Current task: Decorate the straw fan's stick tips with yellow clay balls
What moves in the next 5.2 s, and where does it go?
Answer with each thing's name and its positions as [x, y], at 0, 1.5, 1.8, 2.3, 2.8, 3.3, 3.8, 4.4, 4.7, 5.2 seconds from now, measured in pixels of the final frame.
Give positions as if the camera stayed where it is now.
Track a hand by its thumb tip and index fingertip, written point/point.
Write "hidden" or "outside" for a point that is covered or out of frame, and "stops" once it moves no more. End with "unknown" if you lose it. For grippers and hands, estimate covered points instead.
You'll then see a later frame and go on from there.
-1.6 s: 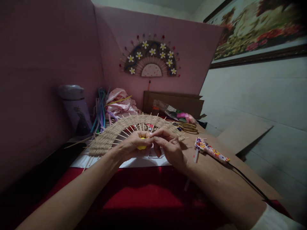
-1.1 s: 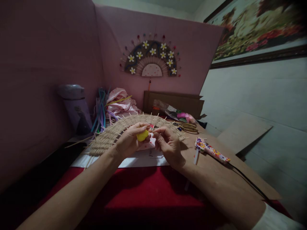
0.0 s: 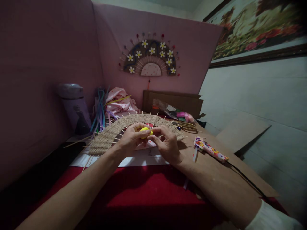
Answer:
yellow clay lump: [145, 132] [144, 136] [144, 135] [143, 131] [144, 134] [140, 136] [140, 135] [143, 140] stops
left hand: [152, 130]/[150, 130] [152, 132]/[148, 132] [151, 133]/[147, 132] [152, 131]/[151, 129] [152, 136]/[150, 135] [151, 129]/[149, 131] [155, 132]/[152, 133] [152, 129]/[149, 136] stops
right hand: [149, 135]/[151, 133] [150, 136]/[149, 135] [149, 136]/[149, 136] [152, 132]/[152, 133] [153, 132]/[153, 133] [157, 127]/[158, 128] [155, 129]/[154, 132] [151, 135]/[153, 133] stops

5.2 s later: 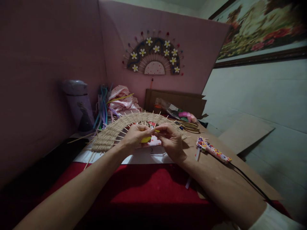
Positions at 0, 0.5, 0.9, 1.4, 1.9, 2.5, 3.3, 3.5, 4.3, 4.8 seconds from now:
yellow clay lump: [146, 139] [145, 139] [145, 139] [145, 139] [141, 132] [143, 131] [144, 139] stops
left hand: [157, 128]/[152, 134] [157, 128]/[151, 134] [156, 128]/[151, 134] [156, 130]/[151, 133] [146, 123]/[147, 125] [148, 127]/[151, 124] [155, 129]/[153, 135] [155, 130]/[154, 138] [156, 129]/[152, 137] [155, 129]/[152, 136]

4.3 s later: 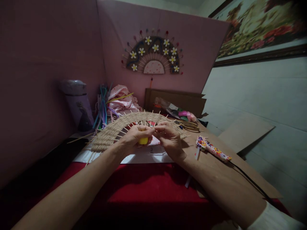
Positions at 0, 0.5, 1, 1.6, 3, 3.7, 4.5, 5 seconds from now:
yellow clay lump: [143, 141] [142, 140] [143, 140] [144, 136] [147, 134] stops
left hand: [155, 128]/[151, 137] [154, 128]/[151, 135] [154, 127]/[151, 137] [153, 126]/[151, 129] [152, 126]/[151, 125] stops
right hand: [153, 133]/[152, 129] [152, 134]/[151, 130] [153, 132]/[153, 130] [155, 130]/[155, 132] [151, 134]/[150, 131] [156, 129]/[154, 131] [157, 126]/[157, 126] [154, 129]/[152, 129]

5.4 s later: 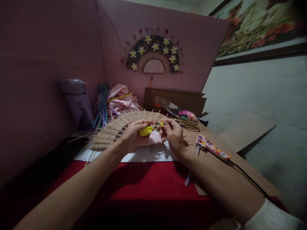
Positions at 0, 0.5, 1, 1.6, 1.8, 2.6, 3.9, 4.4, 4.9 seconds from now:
yellow clay lump: [145, 131] [144, 136] [144, 133] [144, 136] [143, 138] stops
small yellow clay piece: [162, 124] [158, 128] [156, 129] [155, 127] [155, 128] [156, 129] [155, 130] stops
left hand: [150, 125]/[153, 124] [156, 133]/[154, 126] [160, 132]/[157, 128] [156, 125]/[153, 131] [157, 128]/[156, 129] [157, 127]/[153, 136] [156, 126]/[153, 136] [156, 127]/[151, 136] [155, 124]/[152, 136]
right hand: [163, 120]/[161, 123] [159, 125]/[157, 127] [157, 126]/[159, 128] [157, 126]/[157, 127] [156, 128]/[156, 127] [153, 132]/[154, 128] [152, 133]/[151, 128] [153, 134]/[150, 127] [155, 131]/[152, 128]

